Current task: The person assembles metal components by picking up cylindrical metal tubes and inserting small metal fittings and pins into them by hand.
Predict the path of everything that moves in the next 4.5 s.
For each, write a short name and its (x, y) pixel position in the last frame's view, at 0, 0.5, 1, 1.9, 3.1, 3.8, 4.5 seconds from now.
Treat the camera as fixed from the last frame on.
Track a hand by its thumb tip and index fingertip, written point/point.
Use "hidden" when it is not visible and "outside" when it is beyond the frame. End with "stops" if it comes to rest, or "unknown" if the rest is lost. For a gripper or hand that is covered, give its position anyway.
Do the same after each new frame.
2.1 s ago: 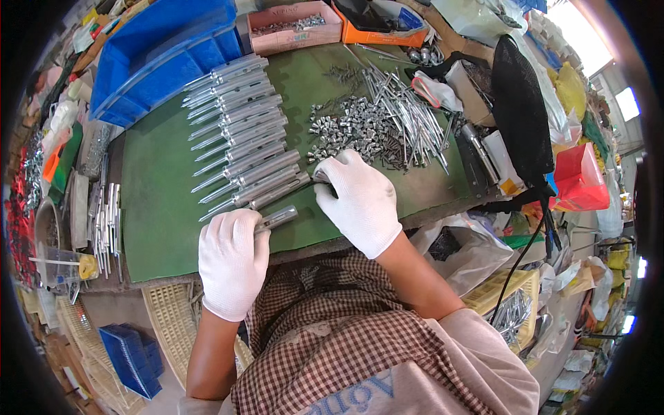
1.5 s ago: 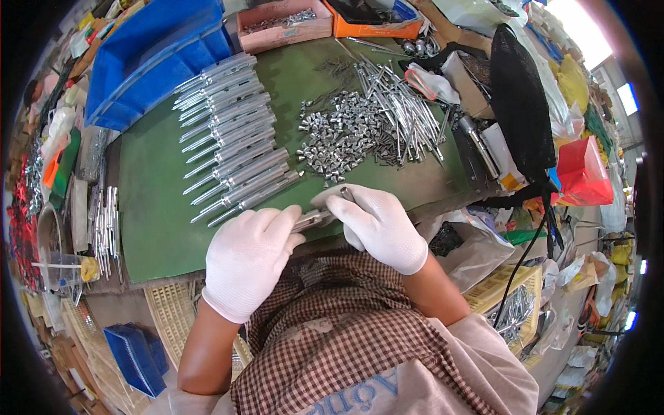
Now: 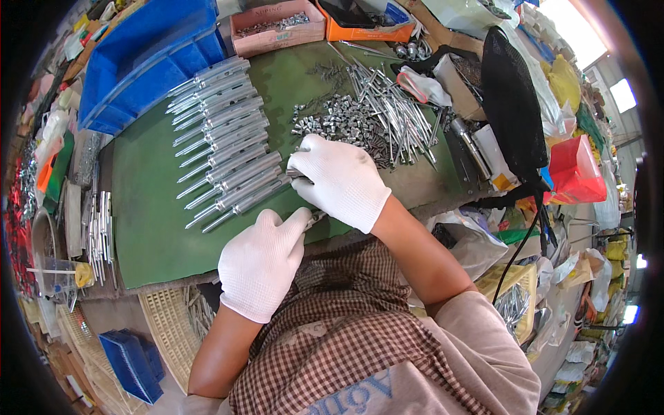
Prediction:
silver metal tube with pin: (311, 220) (312, 218) (314, 220) (317, 225) (322, 222) (236, 274) hidden
slim metal hand tool: (297, 174) (300, 137) (339, 193) (349, 197) (358, 180) (367, 204) (301, 194)
left hand: (295, 236)/(301, 217) (296, 234)/(302, 220) (298, 236)/(302, 221) (298, 242)/(303, 227) (299, 245)/(311, 220) (308, 235)/(305, 231) (241, 207)/(235, 181)
right hand: (300, 181)/(301, 173) (307, 140)/(306, 136) (324, 199)/(318, 193) (334, 203)/(337, 196) (372, 152)/(334, 191) (379, 173)/(351, 223) (287, 198)/(284, 178)

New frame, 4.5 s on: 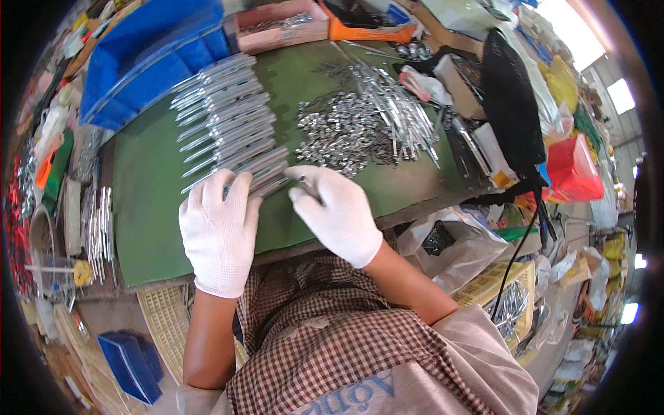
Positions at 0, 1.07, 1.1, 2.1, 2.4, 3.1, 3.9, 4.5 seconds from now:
silver metal tube with pin: (265, 192) (267, 189) (268, 188) (287, 224) (307, 236) (331, 218) stops
slim metal hand tool: (309, 189) hidden hidden (358, 215) (357, 216) (355, 160) (348, 219) (358, 192)
white rag with red trim: (424, 86) (303, 223) (305, 222) (439, 112) stops
left hand: (249, 201)/(244, 175) (238, 199)/(234, 181) (237, 198)/(234, 181) (285, 238)/(281, 223) (302, 249)/(300, 224) (311, 236)/(316, 222) (316, 239)/(321, 219) (317, 239)/(321, 222)
right hand: (295, 193)/(292, 173) (333, 222)/(325, 210) (327, 229)/(318, 216) (343, 225)/(332, 222) (338, 219)/(328, 214) (347, 163)/(349, 153) (335, 224)/(343, 214) (350, 197)/(355, 189)

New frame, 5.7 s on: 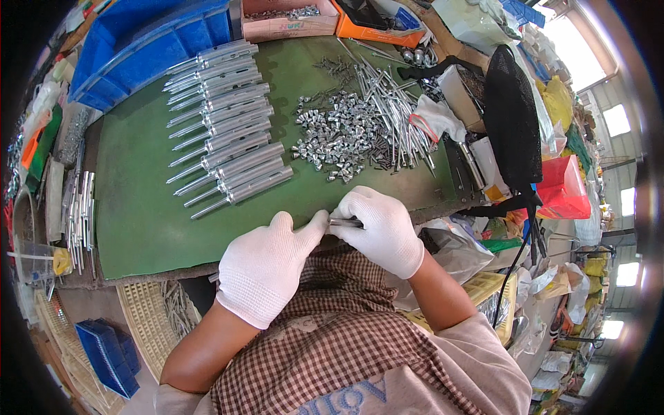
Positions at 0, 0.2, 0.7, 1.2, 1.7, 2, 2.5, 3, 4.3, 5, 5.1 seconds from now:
silver metal tube with pin: (327, 225) (330, 219) (212, 279) (273, 255) hidden hidden hidden hidden hidden hidden hidden
silver metal tube with pin: (248, 190) (248, 190) (248, 190) (248, 190) (273, 180) (271, 194) (299, 220) (305, 225) (317, 220) stops
slim metal hand tool: (345, 222) (375, 201) (362, 214) (382, 202) (356, 192) (354, 196) (347, 199) (344, 204) (330, 221) (358, 175) (355, 188)
left hand: (303, 242)/(319, 216) (302, 244)/(317, 218) (295, 243)/(309, 219) (269, 268)/(263, 252) (264, 210)/(260, 182) (260, 204)/(258, 185) (291, 236)/(289, 210) (290, 237)/(302, 213) (298, 235)/(304, 217) stops
right hand: (330, 230)/(343, 220) (340, 203)/(345, 199) (371, 187)/(343, 232) (399, 189)/(375, 212) (333, 197)/(319, 199) (334, 201)/(318, 199) (332, 203)/(314, 206) (327, 209)/(334, 212) (327, 224)/(328, 214) (348, 180)/(353, 171) (343, 189)/(348, 183)

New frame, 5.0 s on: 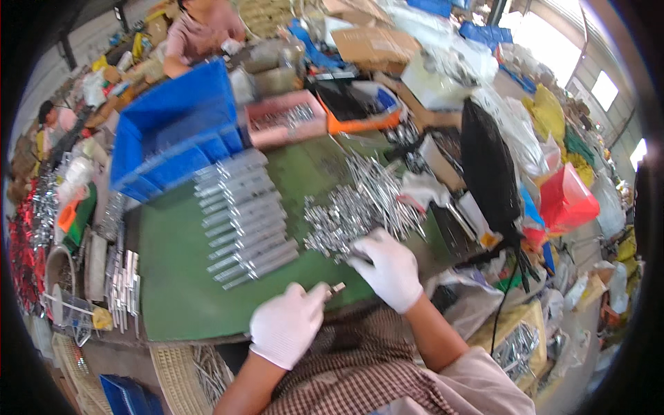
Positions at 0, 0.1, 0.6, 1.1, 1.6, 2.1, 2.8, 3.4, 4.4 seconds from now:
silver metal tube with pin: (331, 292) (329, 293) (332, 292) (331, 294) (332, 288) (330, 293) (217, 374) hidden hidden
silver metal tube with pin: (266, 268) (266, 268) (266, 268) (266, 268) (266, 268) (266, 268) (266, 268) (278, 264) (307, 288)
slim metal hand tool: (360, 255) (359, 266) (349, 291) (344, 295) (363, 255) (357, 273) (365, 263) (322, 272) (349, 284)
left hand: (319, 306)/(323, 296) (318, 307)/(321, 297) (323, 306)/(327, 294) (326, 309)/(330, 292) (321, 305)/(326, 290) (322, 308)/(324, 293) (211, 375)/(198, 357) (266, 252)/(267, 245) (297, 306)/(294, 290)
right hand: (353, 261)/(356, 253) (349, 268)/(354, 263) (341, 296)/(341, 288) (339, 299)/(342, 291) (372, 235)/(357, 268) (359, 249)/(350, 285) (359, 267)/(343, 262) (315, 275)/(304, 256) (340, 289)/(329, 280)

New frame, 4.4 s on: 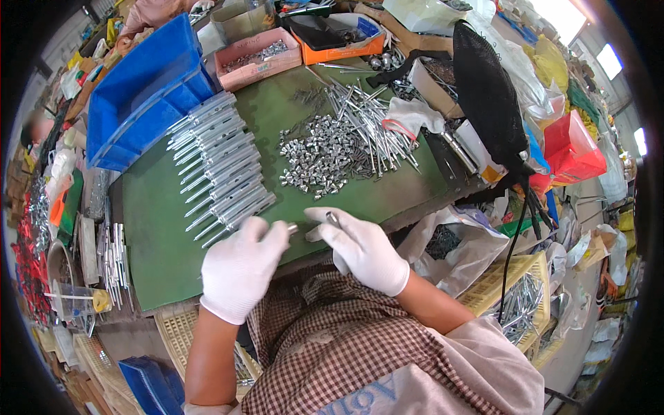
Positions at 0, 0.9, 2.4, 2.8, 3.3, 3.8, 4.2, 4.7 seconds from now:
silver metal tube with pin: (289, 229) (310, 240) (312, 236) (326, 234) (327, 235) (324, 239) (324, 238) (328, 235)
slim metal hand tool: (334, 221) (346, 222) (344, 221) (368, 181) (362, 187) (343, 237) (335, 236) (357, 198)
left hand: (279, 250)/(273, 232) (296, 252)/(307, 231) (302, 249)/(305, 233) (308, 250)/(312, 237) (308, 250)/(312, 240) (309, 253)/(313, 236) stops
right hand: (324, 227)/(313, 219) (329, 233)/(332, 222) (325, 228)/(331, 219) (359, 186)/(365, 180) (352, 190)/(359, 185) (335, 239)/(337, 233) (334, 239)/(339, 231) (370, 167)/(353, 214)

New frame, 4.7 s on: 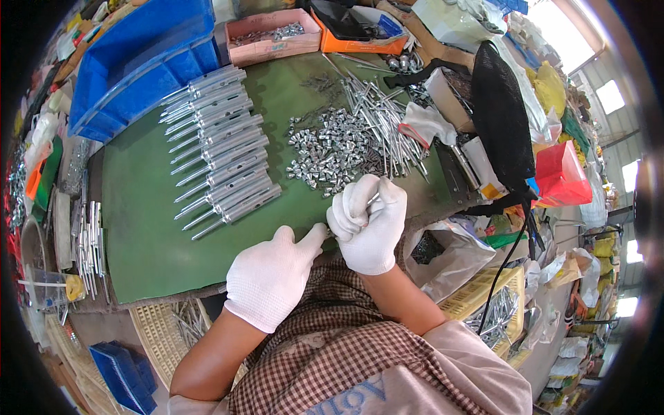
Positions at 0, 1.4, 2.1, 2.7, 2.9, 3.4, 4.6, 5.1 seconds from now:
silver metal tube with pin: (243, 210) (271, 201) (285, 222) (310, 243) (314, 244) (322, 235) stops
slim metal hand tool: (371, 201) (353, 208) (347, 213) (343, 222) (358, 211) (346, 160) (359, 195) (363, 199)
left hand: (311, 252)/(318, 232) (272, 223)/(264, 204) (284, 240)/(279, 219) (295, 255)/(306, 234) (296, 256)/(306, 242) (302, 251)/(308, 239) stops
right hand: (389, 172)/(365, 217) (338, 212)/(321, 204) (335, 218)/(318, 201) (327, 229)/(335, 229) (341, 216)/(349, 213) (344, 160)/(342, 155) (349, 197)/(353, 192) (353, 201)/(359, 197)

